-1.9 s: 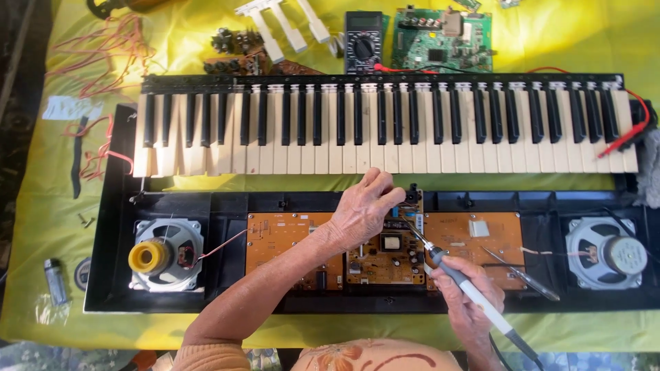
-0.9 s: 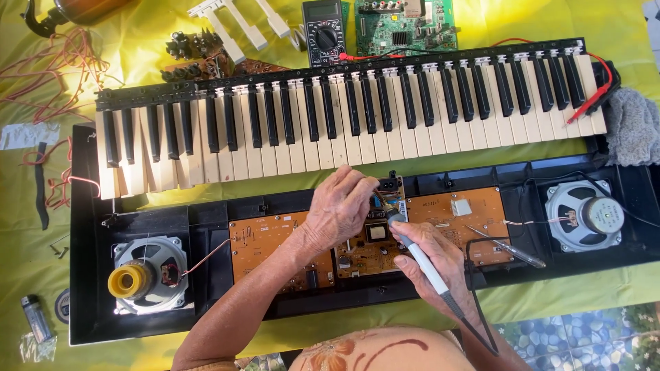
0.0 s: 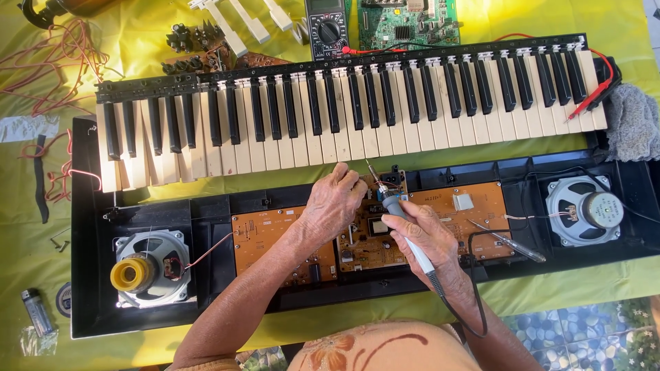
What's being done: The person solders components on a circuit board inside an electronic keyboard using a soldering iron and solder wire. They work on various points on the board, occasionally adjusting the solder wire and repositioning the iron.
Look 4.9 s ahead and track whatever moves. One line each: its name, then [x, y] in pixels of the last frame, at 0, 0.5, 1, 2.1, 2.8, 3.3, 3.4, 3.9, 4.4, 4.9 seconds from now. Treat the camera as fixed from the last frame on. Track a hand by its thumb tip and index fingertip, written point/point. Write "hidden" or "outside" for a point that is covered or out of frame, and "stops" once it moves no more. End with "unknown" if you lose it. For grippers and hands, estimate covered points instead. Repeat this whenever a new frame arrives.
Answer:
white and grey soldering iron: [406, 235] [410, 234] [403, 236] [405, 245] [396, 240] [407, 249] [412, 251] [453, 258] [433, 257] [342, 250]
left hand: [356, 192]/[357, 189] [353, 189]/[354, 192] [356, 189]/[353, 193] [357, 188]/[353, 190] [354, 186]/[349, 193] [353, 182]/[350, 187] [350, 182]/[348, 187] [335, 165]/[344, 169] [278, 245]/[279, 244] [271, 303]/[265, 294]
right hand: [390, 230]/[398, 200] [400, 236]/[391, 221] [388, 238]/[381, 223] [388, 244]/[383, 231] [379, 242]/[374, 226] [395, 252]/[391, 238] [400, 254]/[397, 243] [427, 264]/[438, 247] [421, 267]/[417, 247] [321, 261]/[317, 251]

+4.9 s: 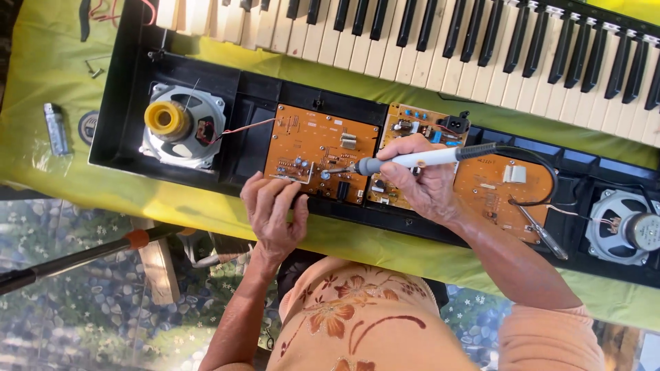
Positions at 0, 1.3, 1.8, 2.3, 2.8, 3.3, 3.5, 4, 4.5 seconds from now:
white and grey soldering iron: [407, 161] [327, 145] [325, 141] [311, 145] [312, 146] [326, 133] [331, 124] outside outside
left hand: [305, 194]/[301, 184] [305, 197]/[288, 178] [370, 244]/[348, 207] [349, 237]/[348, 216] [338, 239]/[341, 219] [235, 181]/[177, 166] [228, 170]/[177, 152] [250, 129]/[234, 104] [323, 36]/[364, 1]
right hand: [381, 164]/[378, 154] [300, 157]/[301, 147] [294, 156]/[295, 144] [282, 158]/[280, 148] [286, 161]/[290, 152] [300, 149]/[302, 141] [305, 139]/[305, 131] outside outside

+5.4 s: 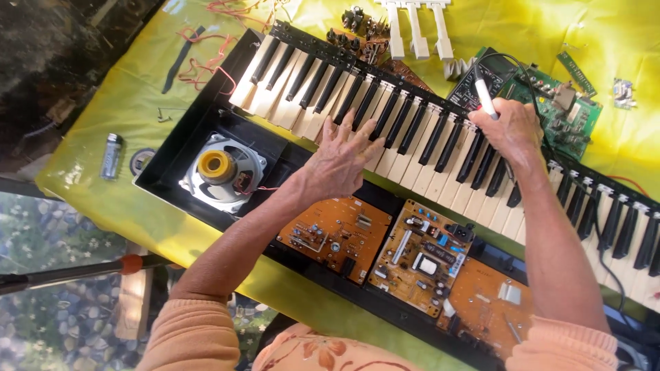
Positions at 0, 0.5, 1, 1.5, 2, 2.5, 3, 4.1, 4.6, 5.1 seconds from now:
white and grey soldering iron: [489, 108] [488, 118] [479, 114] [522, 156] [418, 231] [357, 248] [344, 246] [340, 234] [339, 225] [339, 230]
left hand: [362, 173]/[385, 140] [359, 163]/[390, 140] [371, 169]/[396, 144] [364, 192]/[384, 164] [297, 231]/[297, 224] [293, 242]/[290, 241] [291, 246]/[293, 240] [315, 276]/[301, 243] [311, 278]/[301, 245] [309, 280]/[308, 249]
right hand: [476, 114]/[489, 122] [480, 122]/[489, 126] [479, 117]/[487, 120] [510, 126]/[517, 140] [405, 234]/[386, 227] [336, 252]/[334, 241] [322, 246]/[324, 239] [318, 234]/[320, 226] stops

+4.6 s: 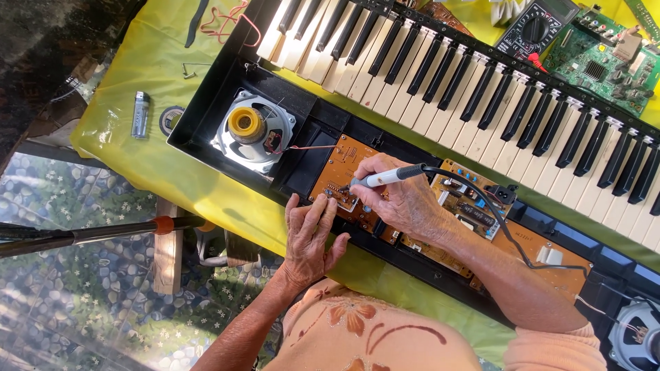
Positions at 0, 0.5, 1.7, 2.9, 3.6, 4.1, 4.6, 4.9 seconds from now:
white and grey soldering iron: [379, 179] [379, 185] [380, 184] [389, 188] [378, 189] [368, 192] [367, 196] [428, 195]
left hand: [347, 234]/[337, 202] [345, 236]/[344, 205] [342, 237]/[343, 207] [341, 235]/[336, 217] [341, 235]/[337, 218] stops
right hand: [353, 181]/[357, 173] [355, 185]/[359, 176] [351, 186]/[356, 178] [352, 181]/[375, 189] [343, 183]/[364, 190] [334, 184]/[357, 190] [332, 189]/[351, 191] [374, 201]/[385, 197]

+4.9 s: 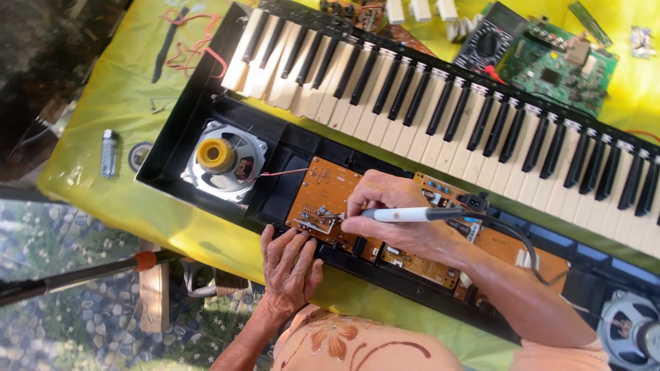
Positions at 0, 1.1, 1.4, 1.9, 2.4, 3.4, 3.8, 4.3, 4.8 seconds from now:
white and grey soldering iron: [392, 214] [426, 242] [428, 245] [428, 245] [425, 249] [415, 266] [413, 268] [413, 266] [423, 267]
left hand: [318, 261]/[315, 244] [345, 239]/[346, 228] [346, 240]/[347, 228] [341, 241]/[341, 222] stops
right hand: [340, 225]/[351, 220] [388, 239]/[394, 229] [389, 240]/[396, 231] [391, 238]/[394, 230] [388, 241]/[393, 233] [381, 249]/[383, 249] [380, 248]/[380, 248] [380, 249]/[380, 247] [388, 251]/[389, 253]

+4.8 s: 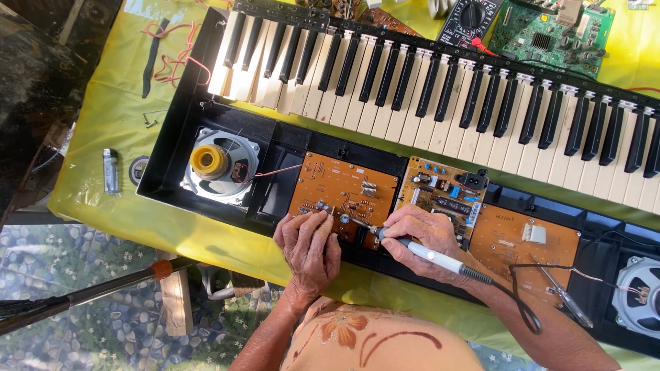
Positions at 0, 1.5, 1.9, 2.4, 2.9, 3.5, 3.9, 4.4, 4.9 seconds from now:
white and grey soldering iron: [421, 250] [442, 241] [440, 238] [439, 236] [433, 237] [435, 233] [437, 233] [442, 230] [457, 227]
right hand: [384, 238]/[386, 240] [405, 222]/[410, 233] [403, 218]/[406, 226] [404, 214]/[406, 224] [396, 218]/[397, 225] [401, 215]/[403, 223] [402, 213]/[405, 224] [409, 211]/[411, 223] [422, 205]/[424, 219]

